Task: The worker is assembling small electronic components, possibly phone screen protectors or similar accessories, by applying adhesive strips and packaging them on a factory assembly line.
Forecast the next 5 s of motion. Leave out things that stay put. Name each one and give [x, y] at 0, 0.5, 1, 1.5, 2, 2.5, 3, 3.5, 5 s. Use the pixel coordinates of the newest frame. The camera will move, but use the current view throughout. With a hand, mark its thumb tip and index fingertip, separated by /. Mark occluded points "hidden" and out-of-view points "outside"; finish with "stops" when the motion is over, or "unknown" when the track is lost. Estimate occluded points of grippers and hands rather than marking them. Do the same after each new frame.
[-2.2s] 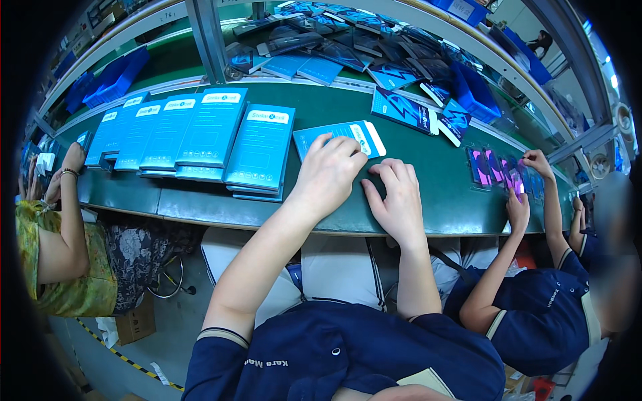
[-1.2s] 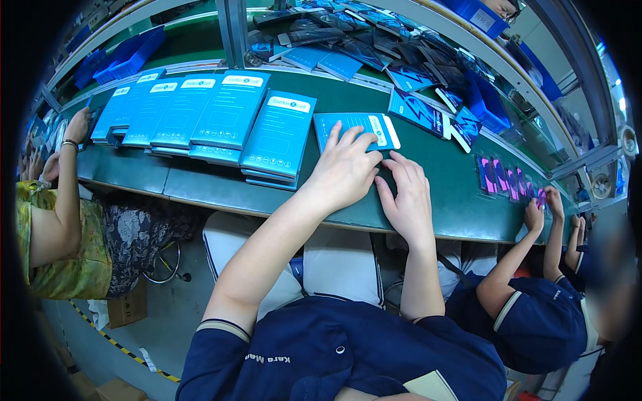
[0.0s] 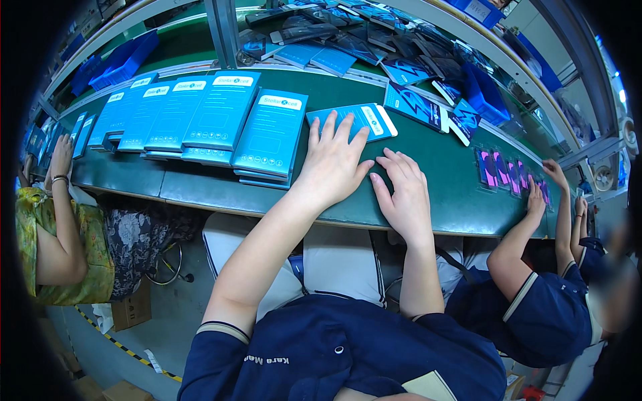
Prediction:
blue retail box: [351, 124] [351, 124] [351, 124] [351, 124] [359, 138] [369, 171] [359, 180] [395, 158] [281, 118]
pink part in clear tray: [487, 167] [487, 167] [487, 167] [487, 167] [487, 167] [456, 179] [437, 191] hidden hidden
left hand: [367, 159]/[364, 127] [368, 161]/[365, 128] [371, 159]/[367, 137] [370, 160]/[367, 136] [370, 158]/[360, 122] [381, 197]/[371, 144] [367, 204]/[359, 154] [406, 194]/[391, 124] [320, 152]/[305, 111]

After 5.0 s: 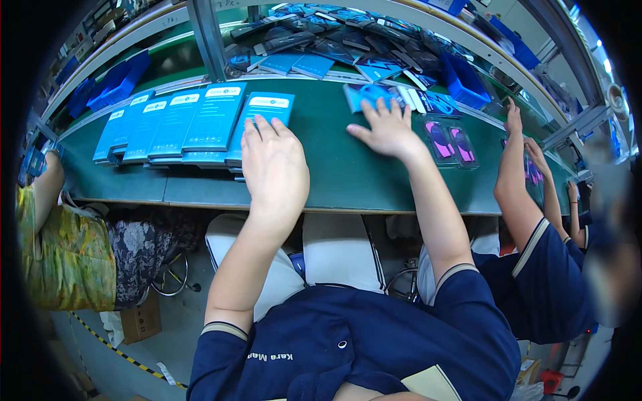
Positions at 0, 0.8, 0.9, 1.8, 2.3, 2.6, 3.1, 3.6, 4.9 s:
blue retail box: [375, 98] [365, 191] [365, 193] [359, 160] [355, 177] [356, 168] [284, 99] [208, 121] [208, 121]
blue retail box: [379, 69] [379, 69] [379, 69] [379, 69] [379, 69] [379, 69] [379, 69] [375, 72] [328, 177]
pink part in clear tray: [439, 141] [409, 178] [408, 184] hidden hidden hidden hidden hidden hidden
pink part in clear tray: [462, 145] [462, 145] [462, 145] [462, 145] [462, 145] [462, 145] [462, 145] [462, 145] [396, 166]
left hand: [300, 148]/[283, 114] [354, 207]/[353, 159] [348, 217]/[352, 161] [380, 185]/[340, 145] [351, 152]/[333, 142] [351, 151]/[335, 153] [335, 173]/[317, 141] [318, 154]/[289, 127] [339, 211]/[335, 156]
right hand: [351, 124]/[363, 102] [398, 193]/[416, 180] [396, 205]/[413, 191] [385, 154]/[366, 136] [361, 171]/[377, 153] [357, 168]/[379, 161] [298, 74]/[317, 64] [343, 94]/[367, 74] [392, 184]/[406, 165]

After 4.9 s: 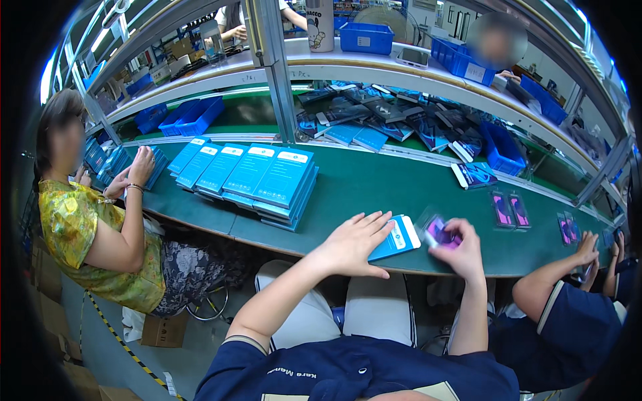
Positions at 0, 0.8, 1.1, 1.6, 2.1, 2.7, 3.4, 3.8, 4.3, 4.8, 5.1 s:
blue retail box: [381, 239] [390, 224] [393, 217] [377, 212] [324, 206] [324, 206] [324, 206] [324, 206] [324, 206] hidden hidden
blue retail box: [473, 174] [473, 174] [473, 174] [473, 174] [395, 212] [406, 239] [401, 213] [394, 219] [381, 206] [325, 199] [325, 199]
blue retail box: hidden hidden hidden hidden hidden hidden hidden hidden [415, 154] [388, 211] [395, 244]
pink part in clear tray: [502, 209] [502, 209] [502, 209] [502, 209] [502, 209] [453, 226] hidden hidden hidden hidden hidden
pink part in clear tray: [519, 211] [519, 211] [519, 211] [519, 211] [519, 211] [519, 211] [519, 211] [519, 211] [519, 211] [519, 211] [446, 226]
left hand: [386, 269]/[388, 222] [397, 216]/[375, 208] [386, 203]/[372, 187] [385, 235]/[383, 197] [385, 267]/[383, 215] [409, 241]/[413, 225] [419, 240]/[396, 196] [389, 198]/[377, 193] [386, 233]/[374, 184] [397, 238]/[390, 204] [389, 257]/[401, 231]
right hand: [435, 250]/[449, 233] [403, 218]/[399, 207] [404, 207]/[415, 190] [392, 199]/[399, 184] [396, 246]/[395, 221] [445, 242]/[461, 233] [425, 217]/[410, 202] [401, 213]/[407, 203] [391, 193]/[400, 180] [411, 203]/[415, 188] [437, 238]/[448, 226]

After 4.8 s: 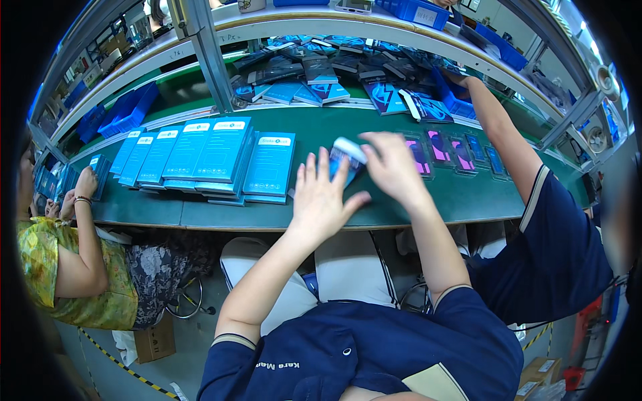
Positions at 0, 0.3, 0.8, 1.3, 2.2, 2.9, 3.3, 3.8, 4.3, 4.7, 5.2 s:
blue retail box: [341, 165] [353, 199] [345, 197] [342, 176] [288, 151] [268, 160] [268, 160] [268, 160] [268, 160] [268, 160] hidden
blue retail box: [385, 97] [385, 97] [385, 97] [385, 97] [382, 113] [353, 192] [354, 202] [358, 175] [345, 173] [325, 156] [268, 158]
pink part in clear tray: [416, 156] [407, 175] [391, 198] hidden hidden hidden hidden hidden hidden hidden hidden
pink part in clear tray: [437, 146] [437, 146] [437, 146] [437, 146] [437, 146] [416, 168] [392, 199] hidden hidden hidden hidden
left hand: [355, 192]/[343, 157] [350, 214]/[358, 184] [355, 218]/[351, 168] [352, 165]/[321, 153] [305, 176]/[283, 136] [360, 195]/[347, 166] [361, 229]/[363, 177] [368, 171]/[333, 154] [331, 162]/[323, 157] [329, 189]/[321, 140] [348, 190]/[349, 174]
right hand: [366, 153]/[367, 137] [399, 187]/[409, 173] [396, 219]/[383, 189] [359, 163]/[350, 151] [368, 128]/[383, 108] [419, 187]/[434, 178] [398, 224]/[388, 200] [376, 163]/[366, 145] [350, 177]/[365, 166] [469, 129]/[484, 113] [426, 95]/[448, 74]

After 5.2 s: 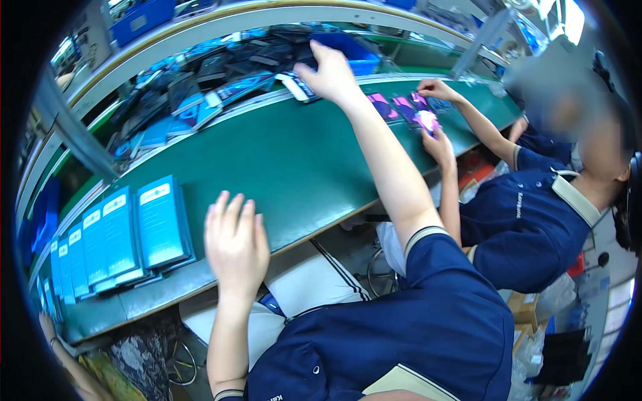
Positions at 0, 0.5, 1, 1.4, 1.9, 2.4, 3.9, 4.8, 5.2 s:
blue retail box: [306, 85] [268, 224] [253, 215] [252, 212] [212, 235] [223, 231] [131, 215] stops
pink part in clear tray: [382, 107] [382, 107] [323, 173] hidden hidden hidden hidden hidden hidden
left hand: [250, 218]/[242, 201] [293, 261]/[287, 213] [285, 231]/[256, 185] [285, 230]/[247, 177] [222, 208]/[197, 212] [239, 213]/[210, 204] [219, 196]/[190, 183] [251, 312]/[280, 265] unknown
right hand: [301, 72]/[320, 40] [326, 160]/[312, 134] [330, 196]/[339, 174] [303, 204]/[283, 170] [248, 211]/[241, 205] [249, 219]/[265, 192] [197, 161]/[196, 159] [198, 180]/[199, 183] [205, 184]/[206, 186]

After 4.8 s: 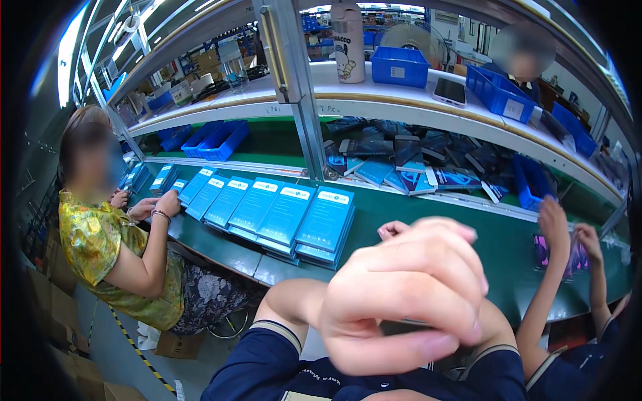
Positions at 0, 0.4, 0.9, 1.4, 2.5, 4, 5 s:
blue retail box: hidden hidden hidden hidden [383, 227] [408, 337] [386, 277]
pink part in clear tray: [540, 252] [540, 252] [540, 252] [540, 252] [540, 252] [478, 267] hidden
left hand: [429, 349]/[459, 334] [261, 340]/outside [205, 325]/outside [254, 347]/outside [343, 206]/[348, 212] [412, 344]/[423, 308] [404, 289]/[372, 258]
right hand: [375, 232]/[374, 234] [377, 238]/[377, 239] [378, 239]/[377, 241] [377, 240]/[377, 241] [378, 262]/[384, 235] [466, 278]/[479, 267] [409, 270]/[396, 253]

